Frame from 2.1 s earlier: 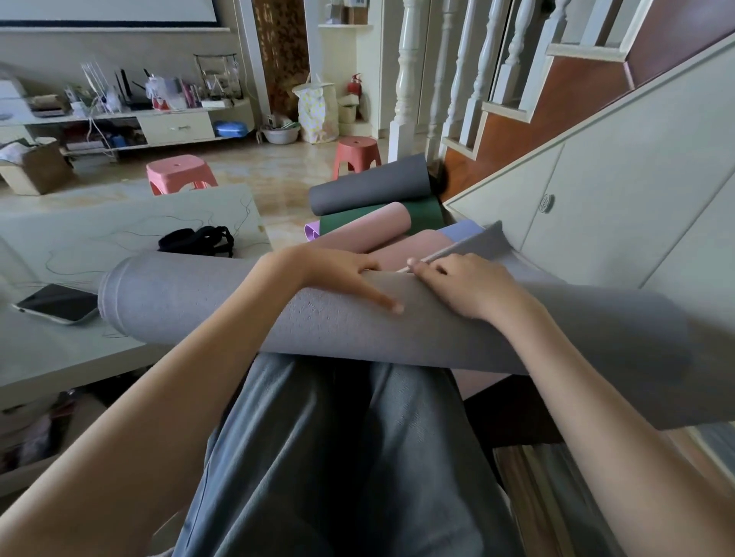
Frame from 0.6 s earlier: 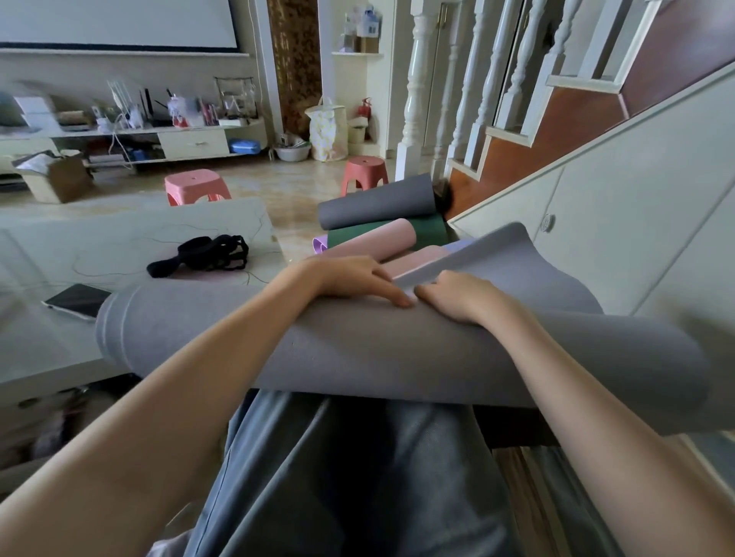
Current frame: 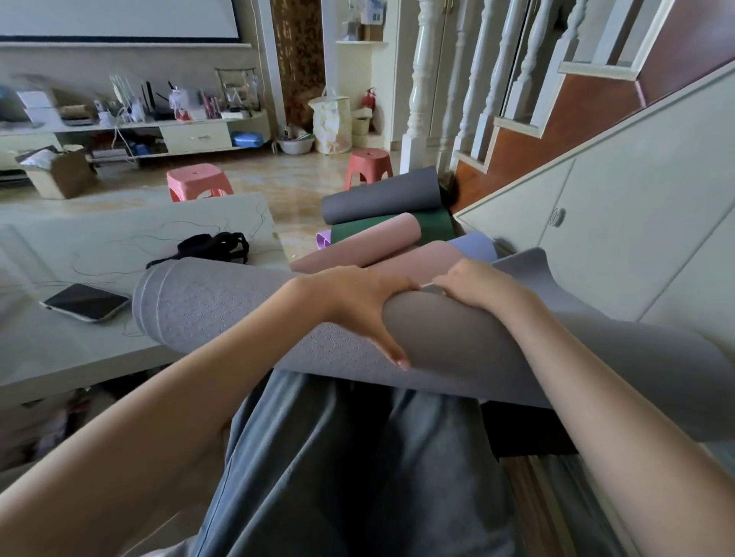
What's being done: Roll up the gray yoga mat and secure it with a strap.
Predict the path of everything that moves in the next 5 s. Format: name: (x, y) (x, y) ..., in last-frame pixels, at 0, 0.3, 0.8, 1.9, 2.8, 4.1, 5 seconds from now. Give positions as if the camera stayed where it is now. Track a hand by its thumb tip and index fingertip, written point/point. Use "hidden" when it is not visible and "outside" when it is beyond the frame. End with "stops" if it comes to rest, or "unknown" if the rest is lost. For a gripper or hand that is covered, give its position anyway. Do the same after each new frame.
light gray yoga mat: (413, 339) (415, 325) (406, 367) (423, 316) (433, 286) (409, 284) (306, 287)
left hand: (409, 364)/(425, 295) (408, 339)/(402, 291) (397, 352)/(369, 362) (437, 315)/(422, 276) (401, 250)/(403, 243) (405, 305)/(412, 229) (306, 339)/(265, 321)
right hand: (430, 277)/(439, 295) (408, 376)/(407, 270) (419, 370)/(404, 328) (399, 254)/(415, 273) (457, 219)/(456, 216) (520, 245)/(544, 298) (271, 279)/(347, 205)

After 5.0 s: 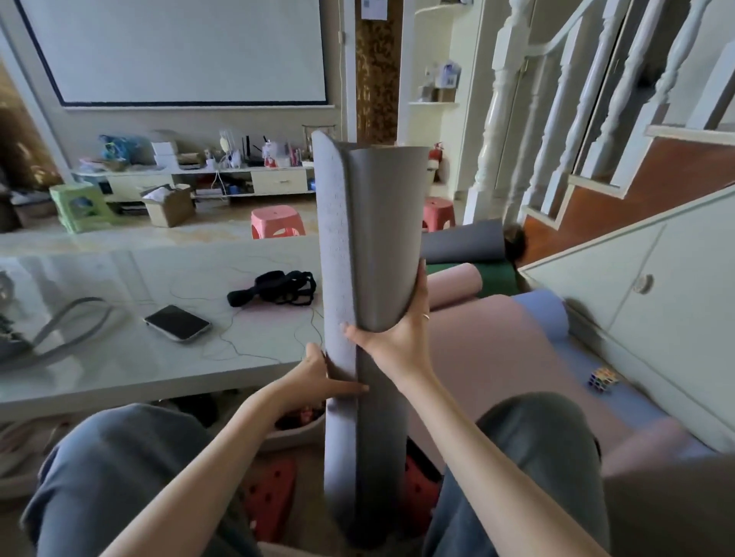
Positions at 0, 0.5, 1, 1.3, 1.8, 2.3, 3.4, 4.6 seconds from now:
light gray yoga mat: (367, 333) (337, 371) (304, 380) (314, 388) (323, 386) (318, 385) (345, 381) (345, 381)
black elastic strap: hidden hidden hidden hidden hidden hidden (307, 291) (303, 275)
left hand: (365, 389)/(327, 364) (278, 344)/(293, 333) (279, 261)/(266, 245) (296, 285)/(292, 263) (289, 291)/(282, 265) (301, 292)/(295, 319) (286, 292)/(282, 268) (275, 272)/(276, 293)
right hand: (342, 327)/(420, 263) (315, 405)/(371, 340) (362, 275)/(358, 268) (290, 268)/(302, 257) (318, 274)/(323, 269) (316, 269)/(312, 273) (306, 293)/(313, 277) (332, 270)/(339, 281)

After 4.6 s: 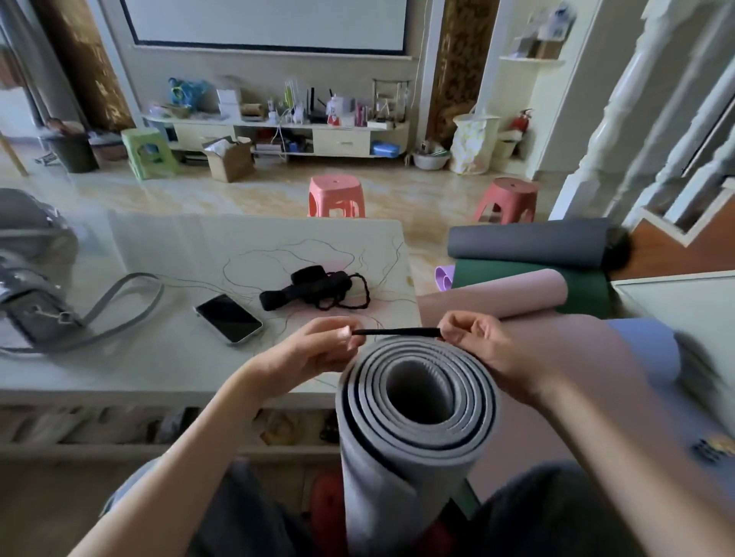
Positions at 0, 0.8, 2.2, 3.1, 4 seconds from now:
black elastic strap: (396, 332) (445, 419) (405, 487) (394, 546) (381, 521)
left hand: (365, 339)/(354, 347) (409, 440)/(373, 390) (348, 492)/(325, 490) (347, 511)/(354, 501) (320, 491)/(353, 479)
right hand: (434, 325)/(442, 343) (507, 456)/(524, 430) (477, 510)/(482, 502) (435, 544)/(434, 525) outside

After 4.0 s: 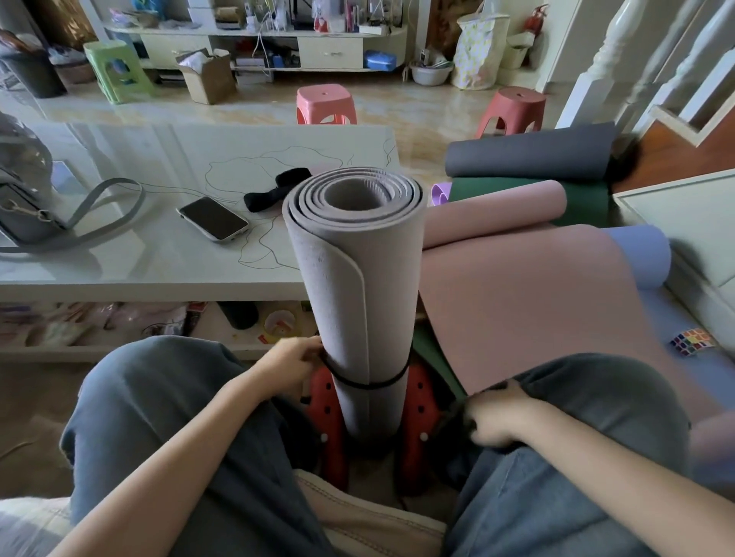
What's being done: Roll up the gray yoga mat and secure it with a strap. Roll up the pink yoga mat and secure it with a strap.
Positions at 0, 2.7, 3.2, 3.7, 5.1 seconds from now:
light gray yoga mat: (363, 304) hidden hidden (498, 308) (232, 168)
black elastic strap: (367, 385) hidden hidden (481, 137) (248, 141)

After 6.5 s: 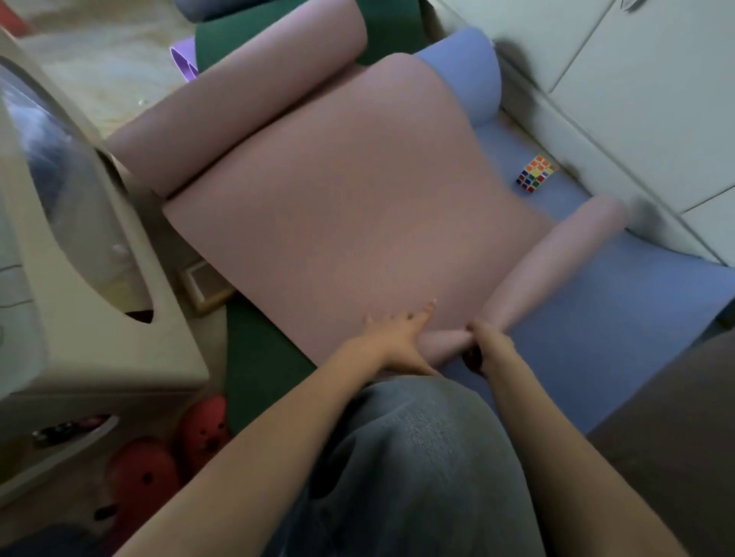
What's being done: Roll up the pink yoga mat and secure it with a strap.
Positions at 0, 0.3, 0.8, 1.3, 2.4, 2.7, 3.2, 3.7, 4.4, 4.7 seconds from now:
pink yoga mat: (356, 218) (360, 188) (403, 161) (292, 197) (329, 295) (344, 284) (359, 277) (347, 284) (369, 292) (362, 288)
left hand: (439, 380)/(431, 300) (348, 281)/(362, 261) (101, 235)/(123, 277) unknown
right hand: (462, 325)/(468, 339) (430, 269)/(422, 277) (417, 322)/(528, 57) unknown

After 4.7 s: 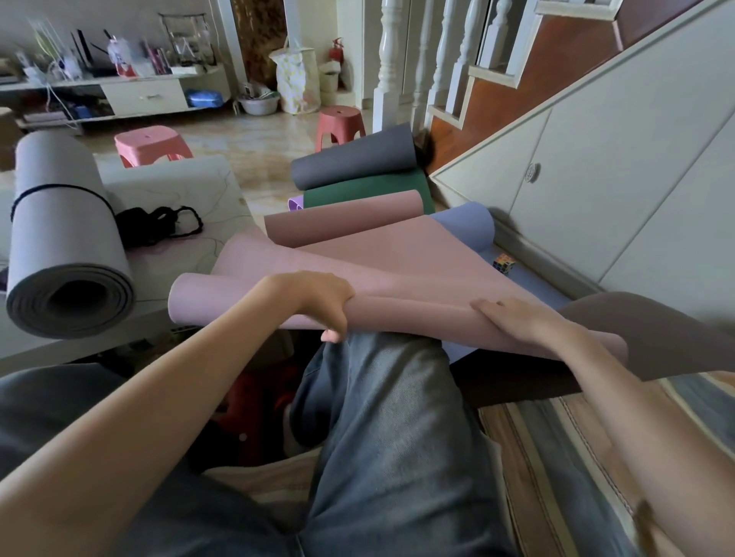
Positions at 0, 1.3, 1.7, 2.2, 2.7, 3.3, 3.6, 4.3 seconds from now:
left hand: (328, 339)/(335, 318) (374, 323)/(383, 309) (370, 355)/(381, 333) (371, 332)/(389, 301) (354, 338)/(382, 306) (366, 325)/(390, 301) (351, 325)/(381, 297) (381, 348)/(390, 318)
right hand: (475, 297)/(477, 309) (476, 350)/(460, 334) (458, 359)/(461, 323) (454, 352)/(454, 315) (445, 337)/(449, 304) (455, 349)/(464, 314) (454, 345)/(461, 305) (458, 365)/(461, 332)

